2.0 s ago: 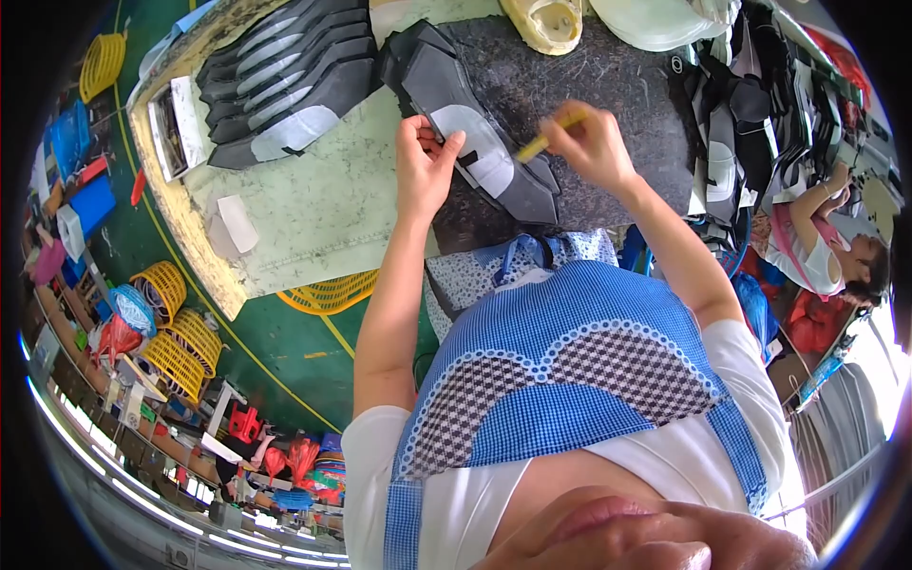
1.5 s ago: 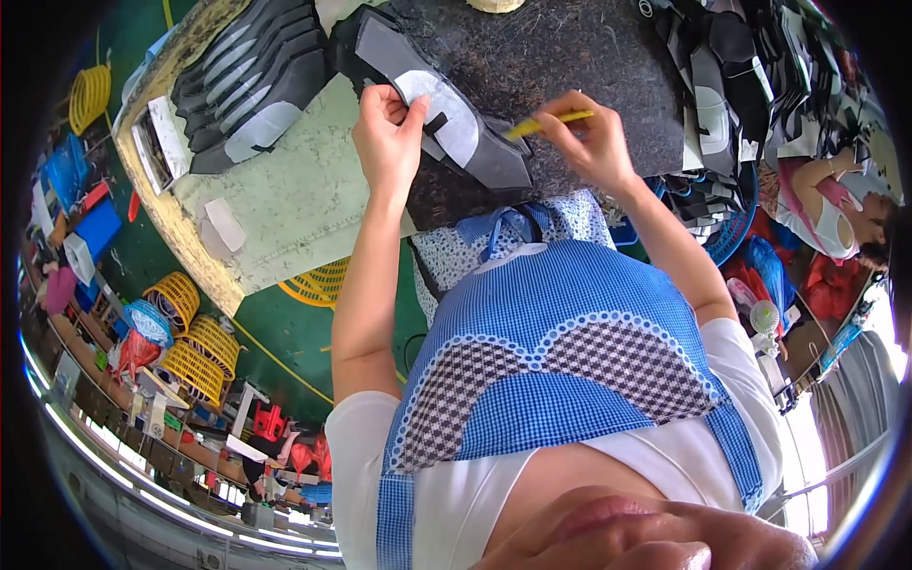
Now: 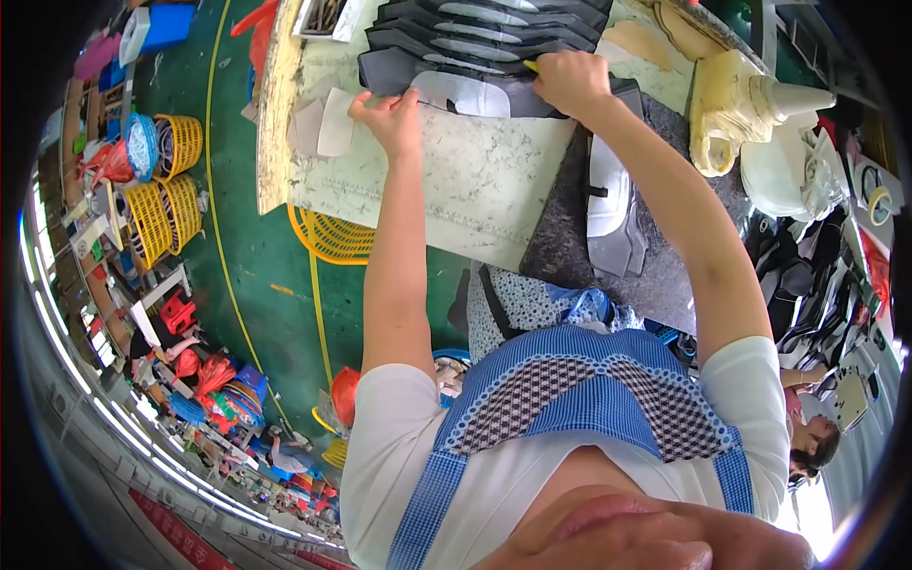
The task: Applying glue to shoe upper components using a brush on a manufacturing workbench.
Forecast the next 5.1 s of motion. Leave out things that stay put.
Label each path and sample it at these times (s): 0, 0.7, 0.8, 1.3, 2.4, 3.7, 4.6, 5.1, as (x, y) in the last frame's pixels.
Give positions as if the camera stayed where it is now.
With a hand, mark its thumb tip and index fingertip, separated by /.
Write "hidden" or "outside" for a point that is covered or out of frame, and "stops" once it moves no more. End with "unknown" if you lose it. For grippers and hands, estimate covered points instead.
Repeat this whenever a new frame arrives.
yellow glue brush: (533, 66) (746, 162) (740, 160) (670, 120) (660, 209) (772, 183) (656, 212) (675, 205)
black and grey shoe upper: (608, 182) (593, 179) (598, 182) (588, 182) (583, 180) (460, 107) stops
left hand: (415, 89)/(371, 93) (581, 163)/(561, 148) (600, 169)/(574, 154) (596, 167)/(576, 131) (582, 146)/(589, 147) (392, 124)/(349, 121) (594, 185)/(579, 171) (580, 161)/(580, 161)
right hand: (547, 81)/(556, 81) (750, 157)/(744, 149) (752, 153)/(741, 145) (672, 122)/(667, 128) (651, 218)/(639, 196) (778, 172)/(770, 167) (658, 197)/(662, 201) (665, 209)/(666, 204)

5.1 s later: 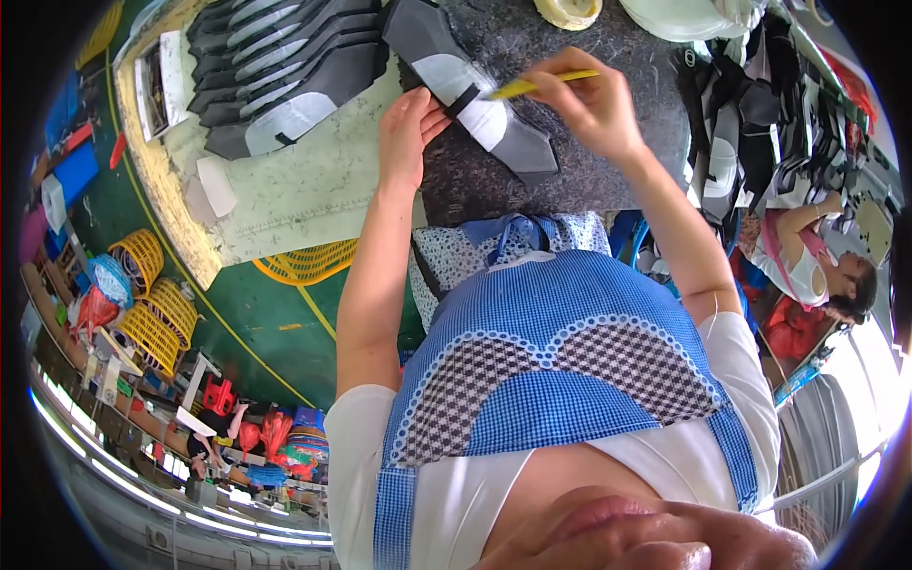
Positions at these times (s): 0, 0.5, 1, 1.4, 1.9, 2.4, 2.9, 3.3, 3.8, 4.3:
yellow glue brush: (539, 83) (563, 117) (340, 70) (646, 4) (621, 8) stops
black and grey shoe upper: (465, 98) (423, 138) (303, 131) (289, 135) stops
bundle of shoe uppers: hidden hidden hidden (771, 154) (735, 144) (803, 146) (755, 300) (650, 278) (660, 278) (635, 230)
white rubber band: hidden hidden hidden hidden hidden hidden (610, 71) (510, 147) (604, 111) (659, 94)
left hand: (429, 92)/(435, 92) (409, 153)/(408, 143) (296, 152)/(297, 155) (270, 186)/(274, 187) (282, 155)/(262, 149) (705, 187)/(705, 139) (688, 141)/(690, 71) (604, 240)/(622, 110) (584, 251)/(639, 253) (593, 225)/(605, 188)
right hand: (532, 92)/(534, 86) (520, 90)/(512, 91) (357, 75)/(364, 64) outside (749, 123)/(756, 120) (802, 198)/(820, 189) (741, 179)/(759, 151) (622, 206)/(636, 205) (773, 96)/(765, 92) (670, 301)/(683, 245)

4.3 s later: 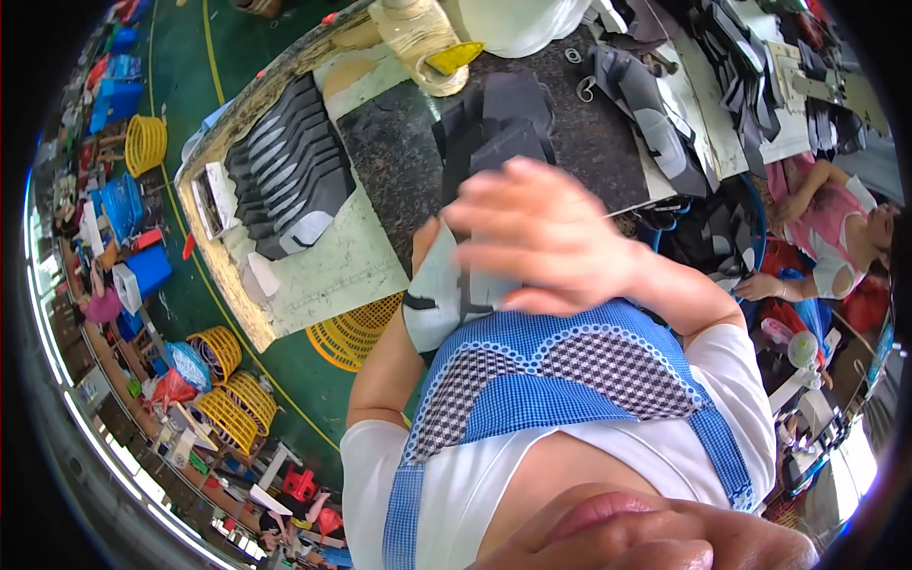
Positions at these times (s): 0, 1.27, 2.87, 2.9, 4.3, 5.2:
yellow glue brush: (453, 58) (453, 58) (453, 58) (453, 58) (455, 47) (499, 159)
bundle of shoe uppers: (477, 214) (331, 267) (378, 242) (379, 246) hidden hidden
left hand: (437, 224)/(497, 200) (347, 213)/(361, 184) (409, 227)/(404, 206) (401, 234)/(402, 211) (416, 185)/(401, 179) (418, 197)/(402, 184)
right hand: (530, 261)/(501, 201) (493, 260)/(459, 172) (428, 273)/(405, 193) (427, 273)/(409, 191) (470, 24)/(467, 22) (491, 154)/(496, 144)

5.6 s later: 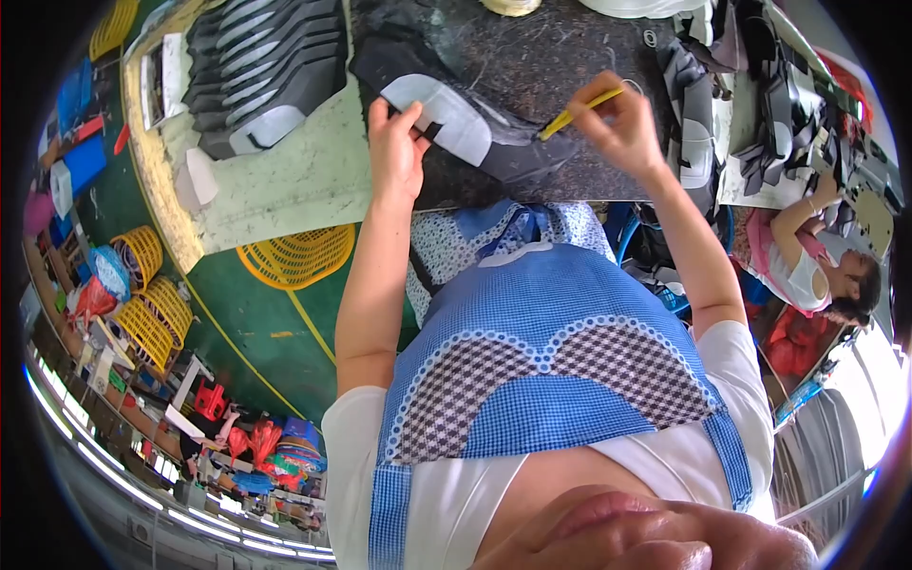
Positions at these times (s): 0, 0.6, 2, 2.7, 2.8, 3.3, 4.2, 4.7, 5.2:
yellow glue brush: (579, 113) (509, 111) (445, 53) (502, 114) (500, 127) (381, 167) (284, 97) outside (391, 16)
black and grey shoe upper: (439, 118) (435, 156) (270, 171) stops
black and grey shoe upper: hidden hidden (462, 125) (457, 115) (449, 120) (321, 235) (264, 189) stops
black and grey shoe upper: hidden hidden hidden hidden hidden (333, 163) (333, 163) (431, 112) (435, 113)
left hand: (416, 101)/(409, 89) (409, 156)/(407, 137) (443, 118)/(403, 104) (430, 100)/(421, 96) (428, 101)/(427, 100) (289, 234)/(293, 197) (261, 209)/(233, 225) (427, 109)/(395, 98) (439, 115)/(422, 112)
right hand: (568, 110)/(573, 101) (545, 111)/(524, 102) (475, 50)/(485, 49) (516, 125)/(515, 109) (525, 122)/(517, 106) (424, 166)/(424, 137) (358, 83)/(355, 64) outside (427, 19)/(441, 21)

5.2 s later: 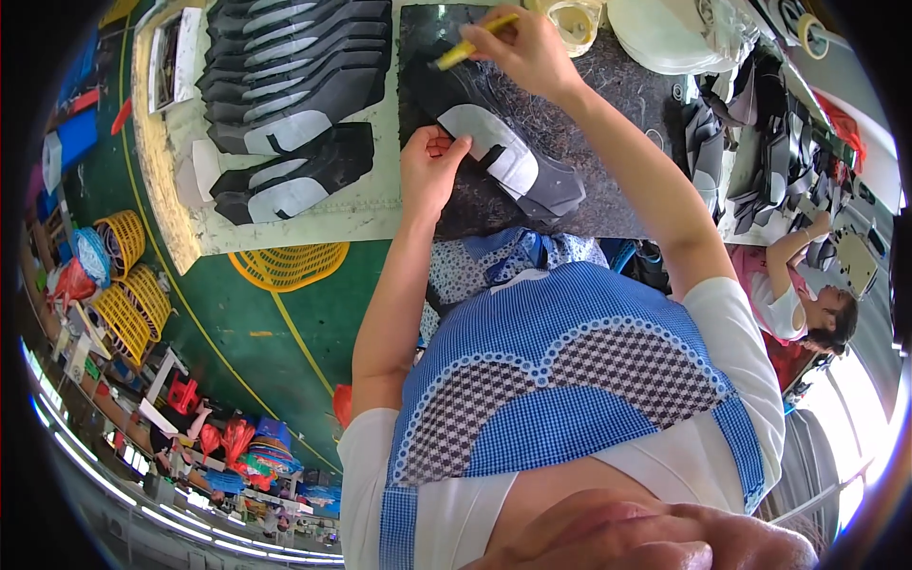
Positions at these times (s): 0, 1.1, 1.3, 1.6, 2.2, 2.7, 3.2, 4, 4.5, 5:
yellow glue brush: (473, 43) (479, 141) (479, 162) (363, 138) (628, 20) (545, 100) (593, 160) (571, 154) (409, 179) (372, 153)
black and grey shoe upper: (489, 147) (456, 185) (332, 260) (280, 227) (284, 216) stops
black and grey shoe upper: hidden hidden (469, 142) (469, 142) (469, 142) (488, 148) (494, 148) (482, 156) (300, 263) (300, 227)
left hand: (471, 139)/(451, 133) (412, 153)/(421, 140) (294, 245)/(301, 207) (266, 234)/(248, 249) (257, 237)/(235, 256) (475, 141)/(434, 113) (460, 124)/(430, 110) (449, 122)/(464, 116) (274, 270)/(266, 255) (276, 230)/(244, 250)
right hand: (481, 42)/(490, 45) (536, 129)/(519, 116) (460, 207)/(456, 175) (371, 158)/(380, 143) (619, 18)/(608, 10) (555, 69)/(549, 75) (585, 148)/(589, 148) (556, 144)/(537, 125) (397, 209)/(406, 188) (397, 151)/(394, 144)

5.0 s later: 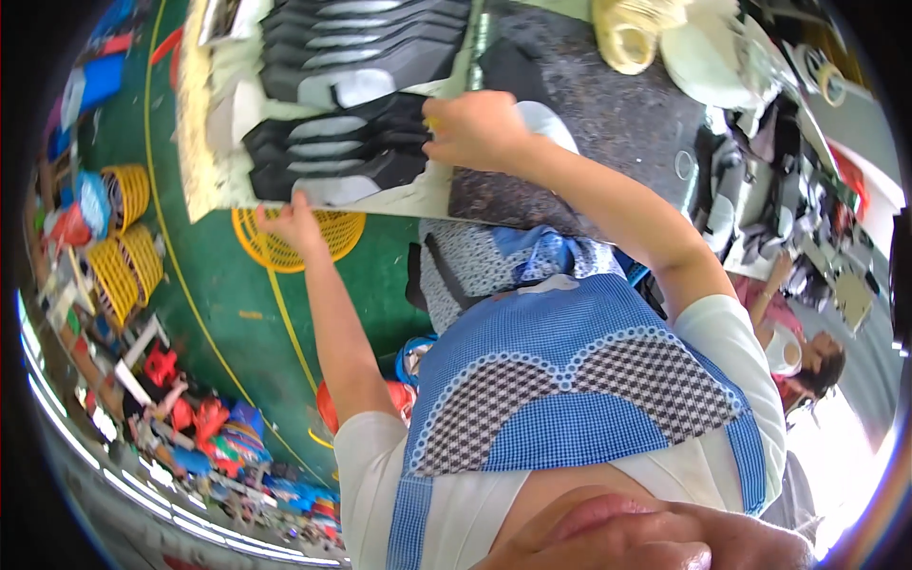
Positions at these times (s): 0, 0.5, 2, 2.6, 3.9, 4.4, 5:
yellow glue brush: (432, 125) (651, 42) (617, 157) (433, 171) (559, 51) (597, 158) (640, 155)
black and grey shoe upper: (546, 128) (546, 141) (539, 146) (343, 236) (358, 196) stops
left hand: (303, 192)/(263, 207) (513, 128)/(492, 110) (498, 111)/(505, 110) (307, 240)/(298, 236) (538, 151)/(513, 138) (512, 80)/(497, 56) (509, 65)/(500, 51)
right hand: (458, 128)/(454, 122) (687, 42)/(677, 42) (606, 146)/(592, 130) (429, 196)/(438, 178) (568, 56)/(568, 59) (610, 162)/(611, 157) (647, 152)/(645, 152)

